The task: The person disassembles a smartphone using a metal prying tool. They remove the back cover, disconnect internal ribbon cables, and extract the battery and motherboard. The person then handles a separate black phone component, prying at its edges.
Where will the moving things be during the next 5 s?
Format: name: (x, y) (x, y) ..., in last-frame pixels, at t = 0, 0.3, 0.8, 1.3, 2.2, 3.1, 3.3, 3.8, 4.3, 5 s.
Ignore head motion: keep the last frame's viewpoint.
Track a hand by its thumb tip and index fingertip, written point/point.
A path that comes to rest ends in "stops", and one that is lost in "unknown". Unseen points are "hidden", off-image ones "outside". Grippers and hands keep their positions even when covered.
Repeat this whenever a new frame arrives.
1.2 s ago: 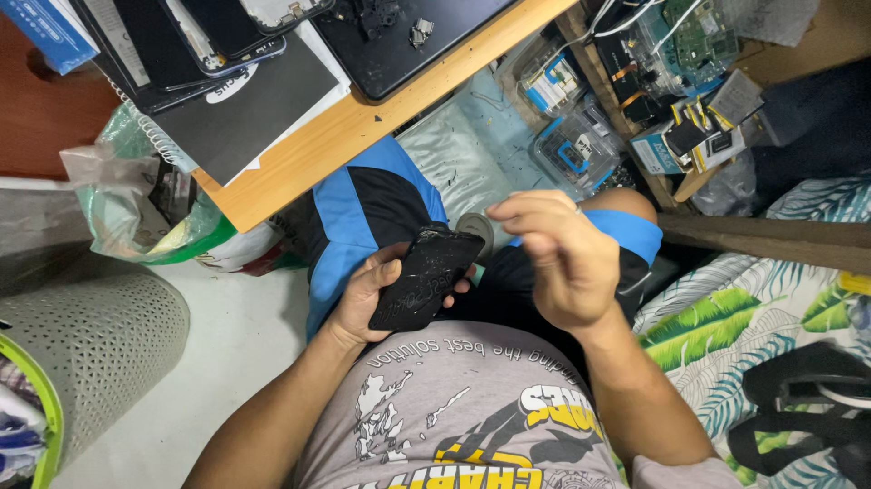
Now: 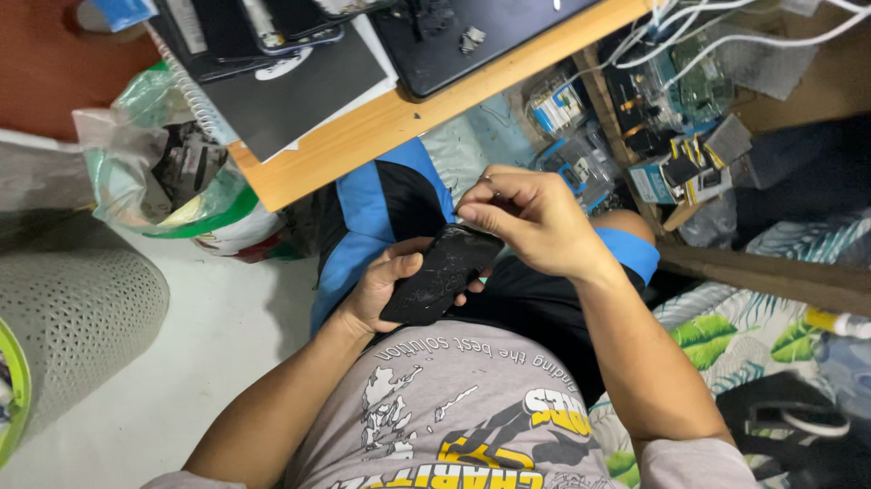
cracked black smartphone: (440, 276) (434, 284) (427, 269) (435, 273) (435, 276) (432, 274) (432, 273) (429, 293) (439, 291) (454, 282)
flat metal prying tool: hidden (264, 170) (208, 53) (606, 232) (492, 247) (489, 227) (520, 207) (29, 120) (97, 59) (615, 223)
left hand: (416, 258)/(464, 250) (425, 254)/(466, 244) (412, 243)/(461, 237) (404, 254)/(464, 243) (413, 257)/(462, 252) (410, 260)/(462, 253) (408, 256)/(461, 249) (439, 245)/(443, 229) (450, 243)/(471, 240) (442, 266)/(477, 261)
right hand: (463, 209)/(461, 209) (280, 180)/(287, 161) (185, 75)/(207, 81) (569, 225)/(550, 212) (484, 243)/(485, 232) (494, 227)/(489, 223) (487, 203)/(485, 202) (113, 102)/(108, 99) (90, 74)/(83, 53) (558, 236)/(567, 226)

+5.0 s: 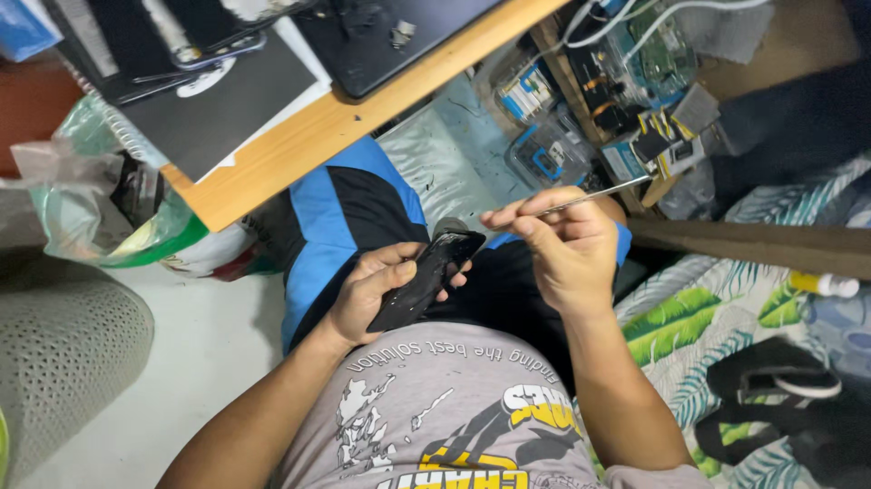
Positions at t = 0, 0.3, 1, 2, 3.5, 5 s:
flat metal prying tool: (578, 201) (565, 214) (551, 226) (530, 193) (522, 192) (515, 198)
left hand: (410, 266)/(448, 255) (408, 268)/(449, 260) (406, 264)/(449, 253) (408, 260)/(452, 248) (396, 255)/(446, 238) (415, 276)/(398, 221)
right hand: (524, 221)/(531, 210) (512, 229)/(520, 219) (501, 236)/(507, 228) (496, 226)/(496, 224) (491, 223)/(489, 221) (481, 223)/(480, 221)

